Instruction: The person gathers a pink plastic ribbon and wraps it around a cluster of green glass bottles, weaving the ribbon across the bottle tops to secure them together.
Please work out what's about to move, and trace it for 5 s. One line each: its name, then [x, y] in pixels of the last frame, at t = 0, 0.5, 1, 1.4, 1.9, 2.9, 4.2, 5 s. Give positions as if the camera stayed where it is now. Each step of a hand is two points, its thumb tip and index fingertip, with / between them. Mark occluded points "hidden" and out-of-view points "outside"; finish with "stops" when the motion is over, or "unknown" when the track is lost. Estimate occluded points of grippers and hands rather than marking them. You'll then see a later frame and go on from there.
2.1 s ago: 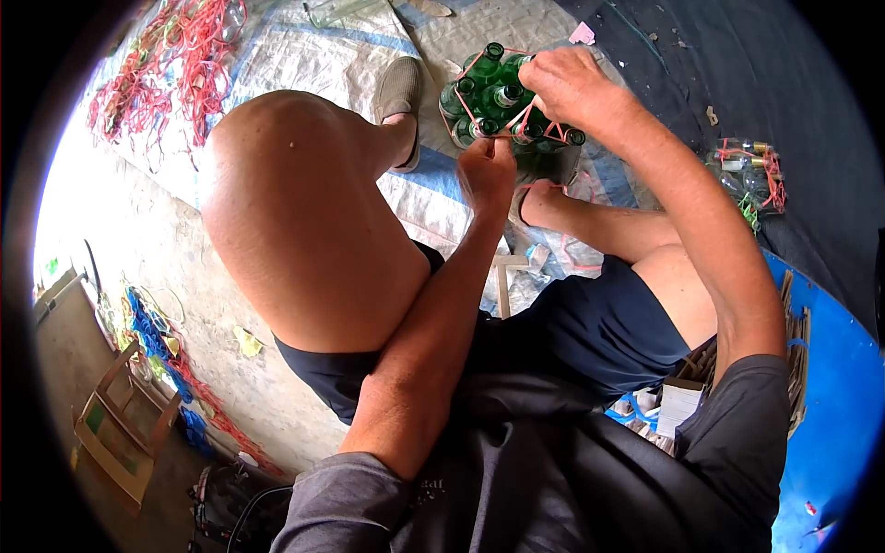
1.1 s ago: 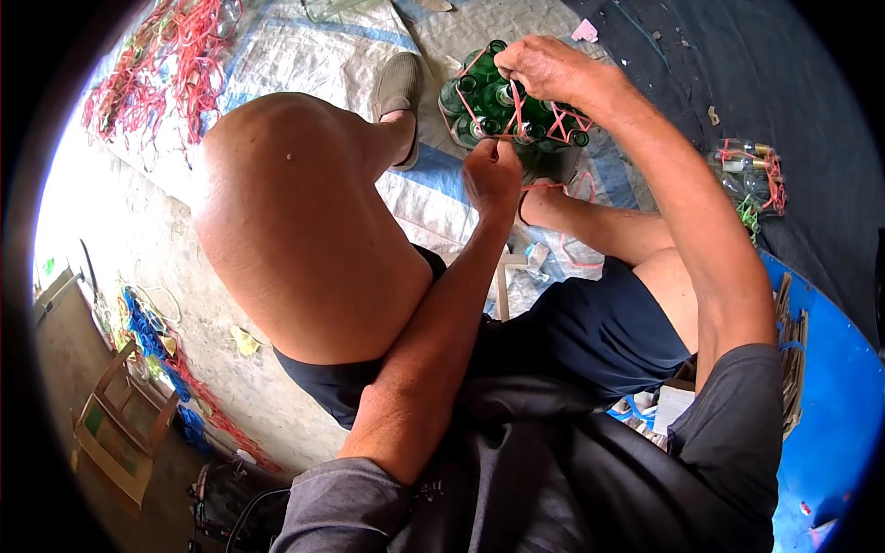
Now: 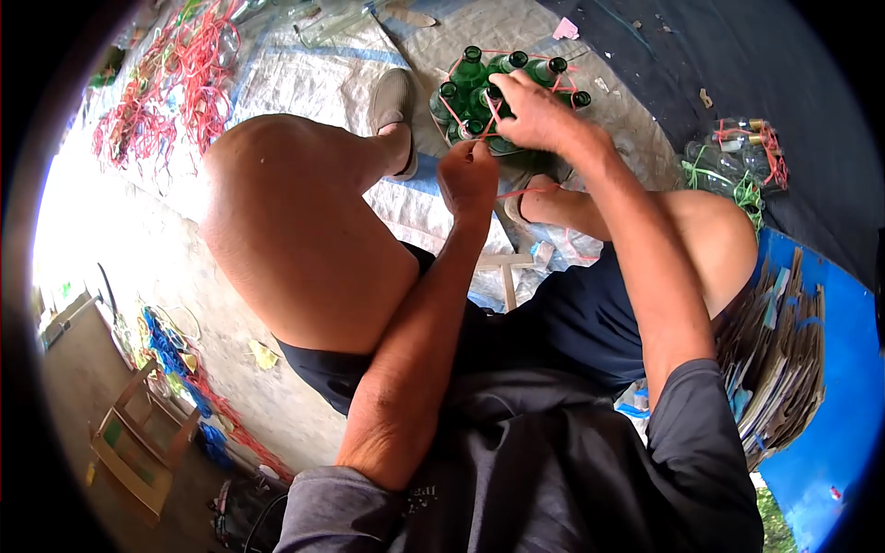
pink plastic ribbon: [491, 122] [492, 126] [500, 124] [499, 123] [493, 123] [490, 125] [460, 120] [465, 117]
left hand: [480, 143]/[480, 145] [474, 145]/[475, 147] [482, 135]/[474, 142] [486, 115]/[478, 119] [472, 110]/[467, 110] [457, 126]/[453, 126] [458, 120]/[453, 120] [466, 106]/[460, 119]
right hand: [503, 109]/[494, 77] [510, 122]/[501, 81] [506, 125]/[504, 96] [507, 119]/[503, 95] [508, 122]/[502, 88] [504, 124]/[501, 89] [476, 109]/[460, 113] [484, 107]/[477, 108]

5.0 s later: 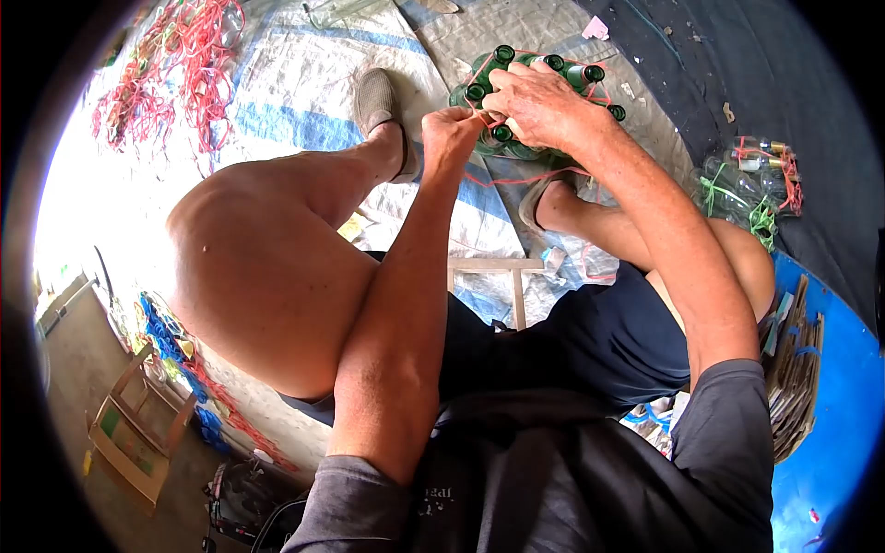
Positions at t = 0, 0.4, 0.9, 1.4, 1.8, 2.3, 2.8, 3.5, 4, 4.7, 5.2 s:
pink plastic ribbon: [491, 122] [498, 122] [512, 113] stops
left hand: [493, 109]/[484, 122] [493, 109]/[492, 123] [493, 110]/[492, 128] [490, 111]/[498, 119] [490, 111]/[498, 119] [490, 112]/[498, 118] [490, 110]/[497, 120] [490, 112]/[496, 119] [481, 115]/[479, 121] [471, 107]/[469, 107] [474, 102]/[467, 105]
right hand: [513, 114]/[505, 113] [518, 114]/[510, 102] [538, 104]/[541, 92] [550, 102]/[551, 93] [553, 94]/[554, 89] [549, 93]/[555, 87] [547, 83]/[550, 80] [536, 76]/[538, 74] [540, 83]/[550, 81] [532, 130]/[540, 127] [533, 138]/[543, 138]

